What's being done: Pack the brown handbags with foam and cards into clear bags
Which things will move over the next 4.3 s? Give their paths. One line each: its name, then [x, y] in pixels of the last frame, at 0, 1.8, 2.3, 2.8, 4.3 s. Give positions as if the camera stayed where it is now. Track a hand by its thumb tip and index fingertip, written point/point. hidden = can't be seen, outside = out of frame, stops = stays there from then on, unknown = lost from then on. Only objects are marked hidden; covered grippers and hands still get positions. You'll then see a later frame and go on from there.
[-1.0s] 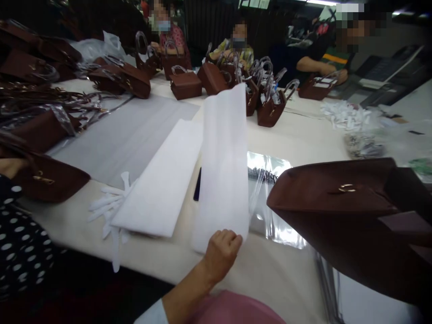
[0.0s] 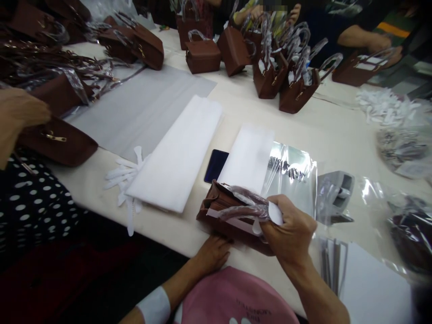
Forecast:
brown handbag: [236, 221] [261, 220] [261, 220] [249, 227] [235, 218]
white foam sheet: [247, 162] [259, 141] [259, 142] [248, 178] [247, 196]
right hand: [262, 208]/[265, 210] [266, 148]/[254, 150] [267, 142]/[260, 126] [273, 176]/[264, 183] [254, 227]/[256, 221]

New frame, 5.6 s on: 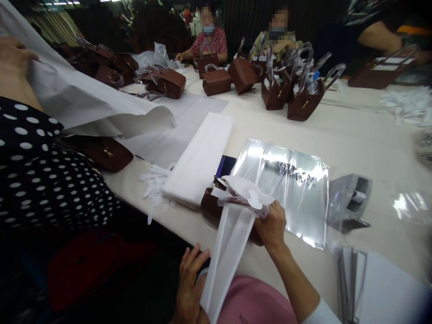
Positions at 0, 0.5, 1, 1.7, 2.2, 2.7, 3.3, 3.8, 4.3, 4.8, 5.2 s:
brown handbag: [226, 212] [225, 210] [221, 204] [240, 199] [257, 211] [275, 224] [296, 219] [301, 227] [306, 227] [301, 229] [302, 227]
white foam sheet: [231, 238] [227, 237] [230, 240] hidden hidden [294, 183] [303, 180] [305, 185] [293, 220] [282, 217] [286, 219]
left hand: [203, 291]/[213, 278] [200, 268]/[206, 262] [199, 225]/[197, 213] [235, 170]/[237, 166] [228, 225]/[233, 226] [276, 252]/[271, 252] [301, 245]/[301, 247] [323, 179]/[308, 169] [308, 261]/[329, 260] [292, 258]/[310, 255] [296, 257]/[313, 258]
right hand: [257, 209]/[256, 207] [257, 208]/[272, 194] [254, 199]/[258, 193] unknown

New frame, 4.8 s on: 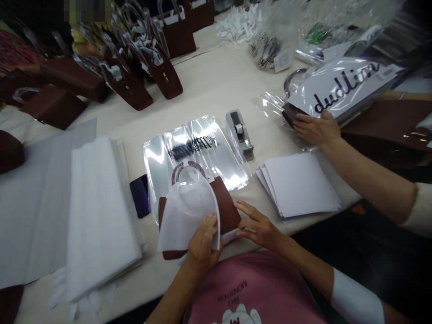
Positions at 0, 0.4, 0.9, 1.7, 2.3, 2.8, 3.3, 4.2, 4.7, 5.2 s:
brown handbag: [199, 216] [195, 217] [197, 215] [200, 217] [198, 214] [192, 221] [191, 221] [194, 221] [193, 220] [195, 217]
white foam sheet: [189, 214] [190, 215] [197, 215] [200, 217] [198, 213] [193, 219] [192, 219] [195, 218] stops
piece of clear tape: hidden hidden hidden hidden hidden [241, 142] [246, 160] [230, 232] [237, 233] [240, 228]
left hand: [217, 238]/[220, 227] [215, 238]/[223, 227] [225, 237]/[232, 225] [228, 237]/[235, 234] [226, 244]/[235, 233] [220, 247]/[231, 234] [219, 247]/[230, 235] [225, 250]/[233, 240] [227, 247]/[234, 237] [230, 249]/[238, 236]
right hand: [241, 234]/[241, 228] [231, 232]/[230, 235] [232, 220]/[225, 218] [238, 221]/[235, 221] [248, 193]/[246, 187] [242, 130]/[243, 135] [249, 153]/[250, 157] [230, 234]/[232, 239] [237, 239]/[244, 231] [246, 229]/[249, 230]

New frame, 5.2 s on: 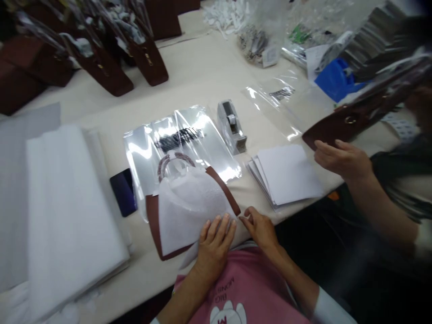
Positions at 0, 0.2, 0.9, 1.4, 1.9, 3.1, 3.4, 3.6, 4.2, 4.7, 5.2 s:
brown handbag: [191, 210] [192, 211] [161, 228] [167, 230] [171, 226] [186, 211] [186, 212] [185, 211] [181, 212] stops
white foam sheet: [191, 209] [191, 208] [169, 217] [171, 228] [175, 225] [187, 215] [187, 216] [187, 215] [181, 215] stops
piece of clear tape: hidden hidden hidden hidden hidden [236, 133] [233, 135] [237, 146] [180, 224] [166, 264] [177, 260]
left hand: [229, 238]/[236, 225] [228, 246]/[234, 238] [162, 264]/[164, 264] [161, 256]/[159, 261] [148, 263]/[148, 252] [162, 253]/[166, 245] [161, 254]/[166, 245] [162, 253]/[166, 244] [165, 258]/[159, 245] [163, 258]/[163, 255] [165, 259]/[168, 254]
right hand: [243, 218]/[246, 218] [230, 220]/[225, 214] [164, 244]/[145, 240] [175, 268]/[148, 275] [178, 264]/[165, 264] [236, 128]/[237, 127] [235, 121]/[234, 126] [242, 140]/[243, 144] [186, 223]/[194, 224] [165, 264]/[173, 270] [176, 259]/[184, 264]

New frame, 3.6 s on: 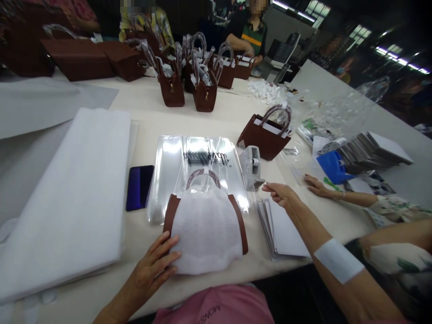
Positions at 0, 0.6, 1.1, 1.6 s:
piece of clear tape: [260, 185] [215, 237] [174, 278] [180, 279]
left hand: [171, 264]/[180, 255] [172, 271]/[175, 253] [169, 271]/[177, 266] [170, 273]/[179, 267]
right hand: [265, 182]/[266, 185] [226, 237]/[227, 241] [177, 277]/[178, 289] [181, 276]/[184, 287]

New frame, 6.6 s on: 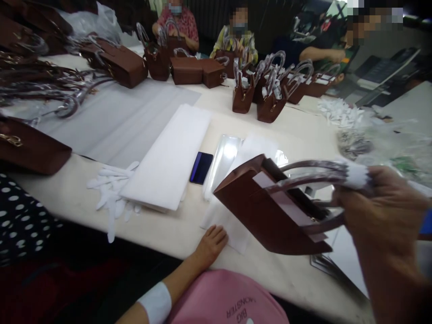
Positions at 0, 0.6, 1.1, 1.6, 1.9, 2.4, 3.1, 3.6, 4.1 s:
brown handbag: [273, 207] [241, 221] [243, 211] [243, 211] [243, 211] [243, 211] [252, 215] [252, 212] [245, 209]
white foam sheet: [246, 167] [250, 167] [250, 167] [254, 158] [261, 147] [248, 154] [250, 181] [252, 178] [252, 190]
left hand: [224, 242]/[229, 239] [222, 243]/[227, 239] [219, 245]/[226, 237] [207, 183]/[205, 173] [282, 136]/[243, 110] [264, 146]/[256, 144] [248, 218]/[245, 198] [252, 206]/[250, 191] [254, 211]/[253, 195]
right hand: [325, 188]/[332, 181] [267, 215]/[261, 212] [290, 166]/[285, 168] [275, 135]/[275, 135] [280, 142]/[270, 141] [269, 145]/[270, 127] [278, 183]/[268, 186] [281, 193]/[269, 181] [258, 221]/[262, 208]

